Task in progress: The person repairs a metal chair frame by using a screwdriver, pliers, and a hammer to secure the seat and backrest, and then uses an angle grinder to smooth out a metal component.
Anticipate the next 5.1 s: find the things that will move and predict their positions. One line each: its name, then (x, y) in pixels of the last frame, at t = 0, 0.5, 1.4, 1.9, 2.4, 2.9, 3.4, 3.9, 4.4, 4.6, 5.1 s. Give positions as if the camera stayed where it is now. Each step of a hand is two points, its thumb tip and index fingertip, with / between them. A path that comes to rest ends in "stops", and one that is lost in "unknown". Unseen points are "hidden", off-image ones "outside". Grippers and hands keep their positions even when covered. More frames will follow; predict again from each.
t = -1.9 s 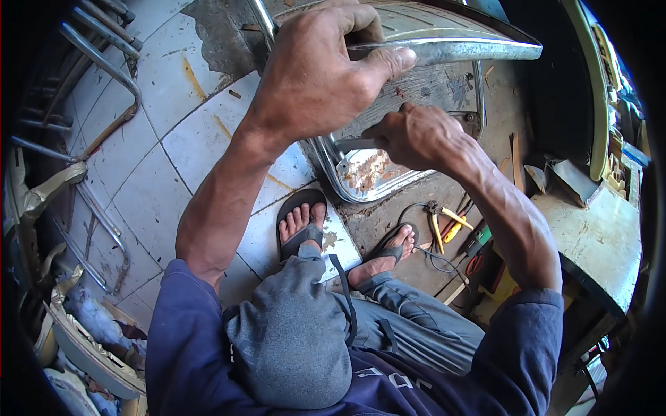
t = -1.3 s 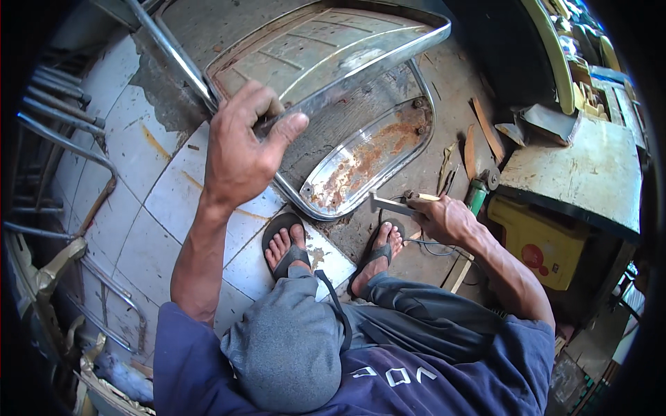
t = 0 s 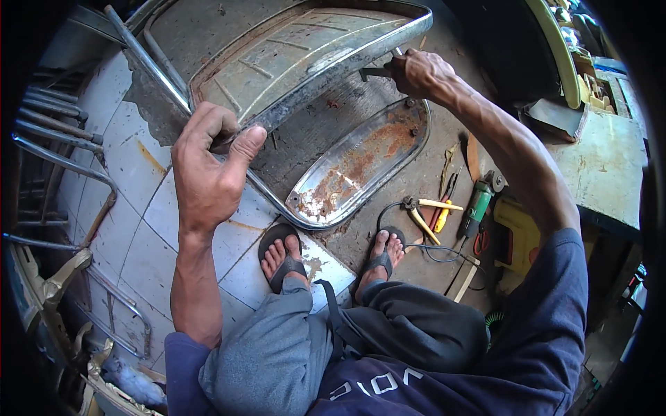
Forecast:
rusty metal folding chair: (302, 83) (307, 87) (310, 110) (310, 112) (305, 111) (300, 111) (298, 110) (295, 112) (297, 109) (298, 111) (306, 111)
small hammer: (383, 72) (401, 100) (457, 230) stops
pincers with pale yellow handles: (427, 213) (427, 213) (414, 207) (405, 213) (414, 210) (389, 180) (384, 178) (383, 178) (398, 196) (388, 196) (407, 195)
left hand: (261, 128)/(235, 143) (267, 135)/(240, 148) (309, 197)/(293, 174) (289, 176)/(278, 179) (282, 177)/(274, 180) (278, 177)/(271, 181) (276, 176)/(268, 181) (277, 177)/(269, 181) (278, 180)/(271, 184) (279, 178)/(272, 181) (287, 178)/(281, 178)
right hand: (403, 77)/(410, 79) (423, 94)/(425, 97) (417, 225)/(429, 192) (417, 230)/(420, 205) (409, 220)/(410, 207) (399, 196)/(398, 166) (393, 190)/(387, 161) (392, 190)/(383, 162) (400, 202)/(392, 183) (392, 202)/(381, 187) (405, 203)/(413, 195)

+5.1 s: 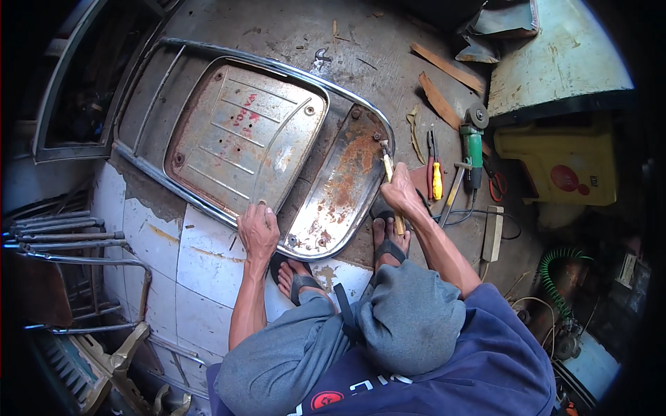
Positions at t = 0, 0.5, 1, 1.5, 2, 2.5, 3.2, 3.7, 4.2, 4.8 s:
pincers with pale yellow handles: (390, 175) (385, 170) (401, 173) (405, 181) (380, 194) (357, 178) (356, 174) stops
left hand: (269, 209)/(266, 211) (277, 212)/(273, 215) (280, 215)/(275, 220) (279, 217)/(276, 223) (266, 214)/(263, 220) (255, 214)/(253, 219) (258, 215)/(256, 219) (333, 194)/(323, 186) (331, 184)/(324, 186) (375, 220)/(327, 187)
right hand: (387, 184)/(395, 172) (372, 165)/(375, 168) (383, 168)/(385, 174) (400, 196)/(401, 186) (372, 204)/(370, 187) (362, 197)/(354, 167) (364, 195)/(349, 163) (368, 196)/(351, 163) (362, 191)/(339, 164) (363, 187)/(340, 167)

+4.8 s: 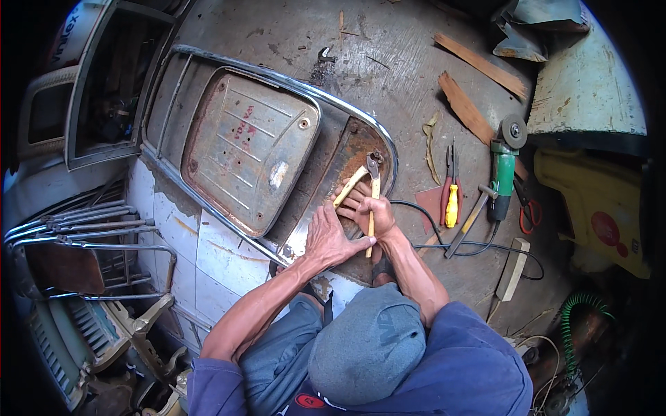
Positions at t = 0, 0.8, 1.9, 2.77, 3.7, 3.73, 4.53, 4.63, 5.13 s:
rusty metal folding chair: (264, 161) (264, 161) (264, 161) (215, 184) (218, 172) (218, 172) (229, 164) (229, 164) (222, 176)
pincers with pale yellow handles: (363, 189) (388, 193) (404, 214) (397, 183) (368, 203) stops
left hand: (373, 243)/(330, 201) (418, 228)/(377, 223) (375, 262)/(377, 247) (197, 256)/(207, 270) (178, 238)/(189, 223) (177, 236)/(189, 222) (172, 226)/(190, 215) (173, 226)/(190, 213) (180, 239)/(192, 229)
right hand: (363, 208)/(344, 182) (390, 206)/(370, 195) (397, 230)/(396, 216) (415, 210)/(396, 180) (379, 238)/(368, 194) (379, 238)/(367, 194) (372, 246)/(368, 210) (370, 244)/(366, 209) (372, 239)/(373, 211)

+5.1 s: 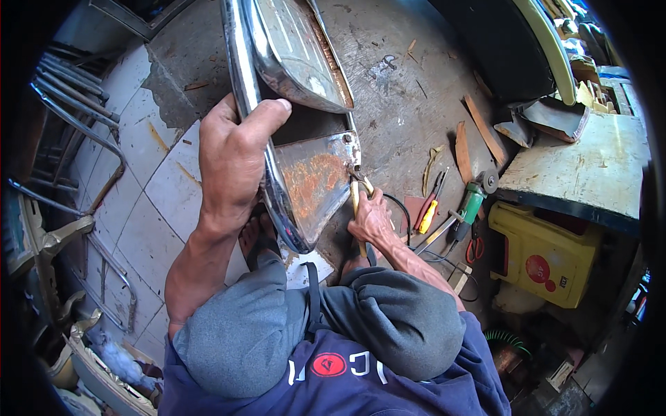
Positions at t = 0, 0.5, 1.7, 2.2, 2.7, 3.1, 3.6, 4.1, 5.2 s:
rusty metal folding chair: (293, 88) (264, 88) (252, 92) (257, 90) (258, 101) (264, 104) (265, 102) (269, 102) (272, 99)
pincers with pale yellow handles: (360, 191) (374, 165) (361, 178) (372, 170) (402, 149) (353, 186) (360, 182) (355, 192) (367, 184)
left hand: (281, 100)/(289, 103) (211, 123)/(207, 130) (190, 149)/(190, 154) (196, 150)/(194, 152) (198, 167)/(200, 168) (203, 169)/(203, 169) (207, 174)/(203, 175) (213, 171)/(209, 176) (212, 164)/(211, 171)
right hand: (355, 221)/(363, 198) (387, 183)/(379, 173) (361, 193)/(365, 184) (372, 183)/(374, 173) (390, 170)/(392, 153) (363, 205)/(362, 191) (365, 199)/(368, 188) (366, 209)/(368, 197) (369, 202)/(372, 190)

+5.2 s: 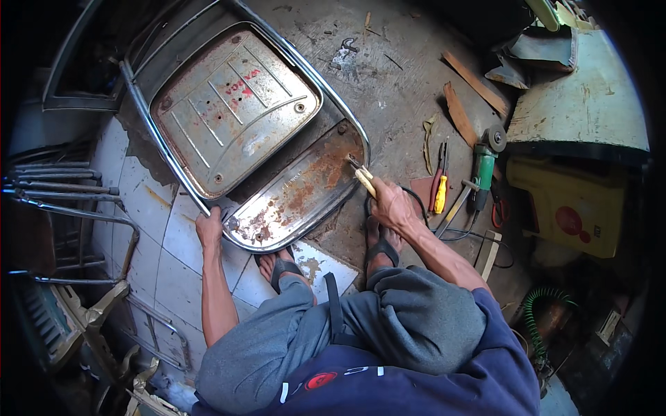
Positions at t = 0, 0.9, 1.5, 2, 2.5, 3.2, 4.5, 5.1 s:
rusty metal folding chair: (248, 125) (247, 122) (247, 95) (248, 52) outside (125, 7) outside outside
pincers with pale yellow handles: (366, 180) (386, 148) (431, 129) (560, 85) (522, 69) (449, 52) (275, 224) (299, 221)
yellow-handled screwdriver: (441, 187) (441, 187) (441, 187) (441, 187) (441, 187) (441, 187) (441, 187) (435, 174)
left hand: (214, 206)/(216, 211) (214, 206)/(194, 203) (244, 148)/(225, 142) unknown
right hand: (373, 198)/(373, 185) (382, 165)/(387, 153) (403, 144)/(418, 133) (543, 80)/(552, 74) unknown

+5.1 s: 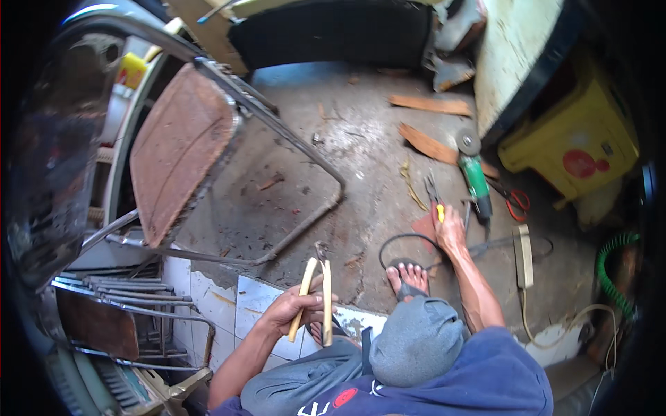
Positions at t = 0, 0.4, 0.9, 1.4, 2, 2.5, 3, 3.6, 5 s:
pincers with pale yellow handles: (315, 291) (237, 301) hidden (76, 207) hidden (44, 201) (59, 221) (63, 241) hidden
yellow-handled screwdriver: (439, 208) (423, 213) (436, 265) outside (35, 152) hidden (516, 407) (517, 299) (51, 246)
left hand: (320, 300)/(325, 277) (230, 357)/(257, 295) unknown
right hand: (438, 219)/(445, 209) (434, 217)/(433, 218) (456, 286)/(476, 272) outside (120, 343)/outside outside outside outside/(403, 408) (35, 294)/(92, 295)

